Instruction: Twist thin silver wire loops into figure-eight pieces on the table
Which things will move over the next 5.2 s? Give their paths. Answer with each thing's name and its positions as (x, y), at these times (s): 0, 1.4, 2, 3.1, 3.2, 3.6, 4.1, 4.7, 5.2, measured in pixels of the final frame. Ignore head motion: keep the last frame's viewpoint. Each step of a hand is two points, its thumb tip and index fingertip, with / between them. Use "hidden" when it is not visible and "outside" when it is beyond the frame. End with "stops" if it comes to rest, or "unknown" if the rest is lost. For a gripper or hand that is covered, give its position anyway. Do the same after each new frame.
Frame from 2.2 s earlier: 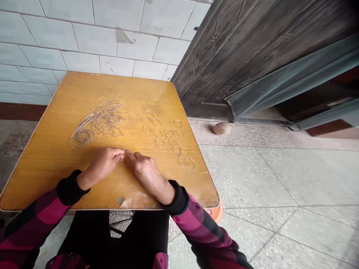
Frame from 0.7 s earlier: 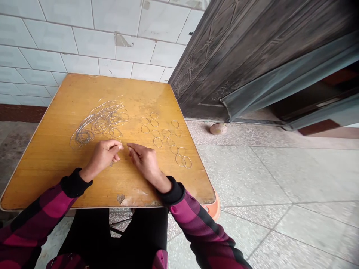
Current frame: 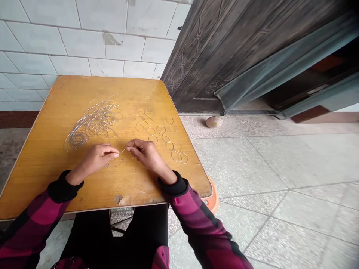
thin silver wire loop: (118, 157) (118, 169) (117, 167) (121, 163) (121, 163) (119, 151) (119, 151) (119, 149) (115, 151)
left hand: (117, 153)/(119, 156) (122, 167)/(121, 172) (122, 166)/(120, 170) (122, 159)/(119, 163) (122, 157)/(119, 161) (117, 147)/(116, 150) (118, 148)/(118, 151) (118, 147)/(118, 151) (116, 146)/(114, 150)
right hand: (128, 148)/(126, 149) (124, 158)/(123, 161) (123, 161)/(120, 159) (125, 163)/(120, 137) (125, 162)/(122, 133) (121, 152)/(122, 156) (119, 151)/(122, 156) (119, 150)/(122, 154) (116, 156)/(117, 153)

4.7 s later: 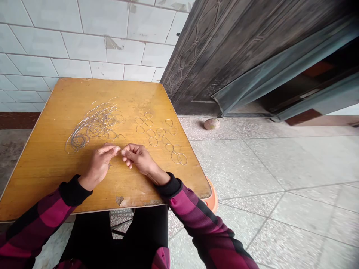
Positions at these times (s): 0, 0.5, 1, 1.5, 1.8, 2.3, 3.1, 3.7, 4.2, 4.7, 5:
right hand: (120, 152)/(123, 156) (118, 158)/(119, 154) (115, 164)/(116, 156) (114, 164)/(114, 145) (115, 164)/(112, 148) (118, 153)/(119, 151) (124, 151)/(126, 154) (126, 151)/(124, 155) (127, 152)/(122, 152) stops

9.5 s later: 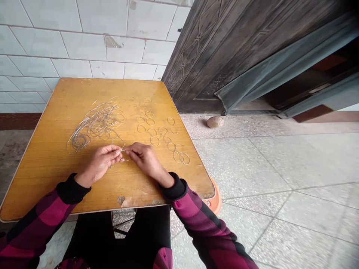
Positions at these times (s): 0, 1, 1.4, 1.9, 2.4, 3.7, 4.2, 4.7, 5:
thin silver wire loop: (122, 150) (122, 151) (123, 152) (129, 146) (162, 159) (165, 158) stops
left hand: (121, 152)/(121, 151) (121, 150)/(120, 154) (121, 151)/(121, 151) (122, 152)/(121, 149) (124, 154)/(123, 152) (87, 132)/(88, 130) (67, 128)/(68, 128) unknown
right hand: (128, 151)/(122, 152) (127, 152)/(124, 154) (128, 151)/(124, 152) (132, 144)/(130, 145) (163, 158)/(161, 159) (128, 174)/(126, 175) (115, 154)/(117, 155) (115, 157)/(117, 158) (115, 157)/(118, 158)

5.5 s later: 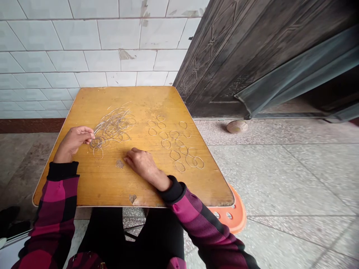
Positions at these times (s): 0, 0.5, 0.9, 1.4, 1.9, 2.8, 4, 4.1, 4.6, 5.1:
thin silver wire loop: (99, 140) (110, 133) (122, 139) (124, 142) (130, 137) (124, 142) (127, 152) (127, 153) (125, 154) (123, 157)
left hand: (94, 135)/(93, 134) (105, 133)/(104, 130) (118, 138)/(115, 136) (120, 140)/(118, 138) (125, 143)/(124, 145) (120, 143)/(122, 140) (126, 147)/(125, 146) (125, 147)/(125, 146) (123, 144)/(121, 144) (120, 143)/(117, 143)
right hand: (127, 158)/(128, 159) (118, 159)/(118, 156) (116, 156)/(117, 147) (126, 145)/(124, 145) (130, 142)/(128, 140) (128, 145)/(128, 147) (127, 153)/(120, 148) (127, 153)/(120, 149) (127, 156)/(118, 151) (126, 160)/(116, 157)

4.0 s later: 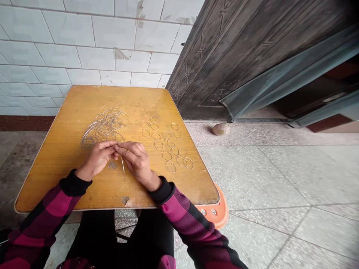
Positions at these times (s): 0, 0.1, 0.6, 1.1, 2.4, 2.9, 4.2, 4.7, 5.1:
left hand: (120, 148)/(119, 146) (118, 148)/(118, 146) (116, 144)/(114, 145) (114, 143)/(110, 143) (122, 154)/(121, 159) (120, 156)/(120, 162) (119, 151)/(117, 157) stops
right hand: (120, 154)/(113, 149) (120, 154)/(113, 149) (120, 157)/(111, 151) (119, 161)/(108, 158) (126, 155)/(128, 169) (126, 152)/(130, 168) (128, 152)/(124, 157) (126, 151)/(121, 152) (126, 150)/(121, 151)

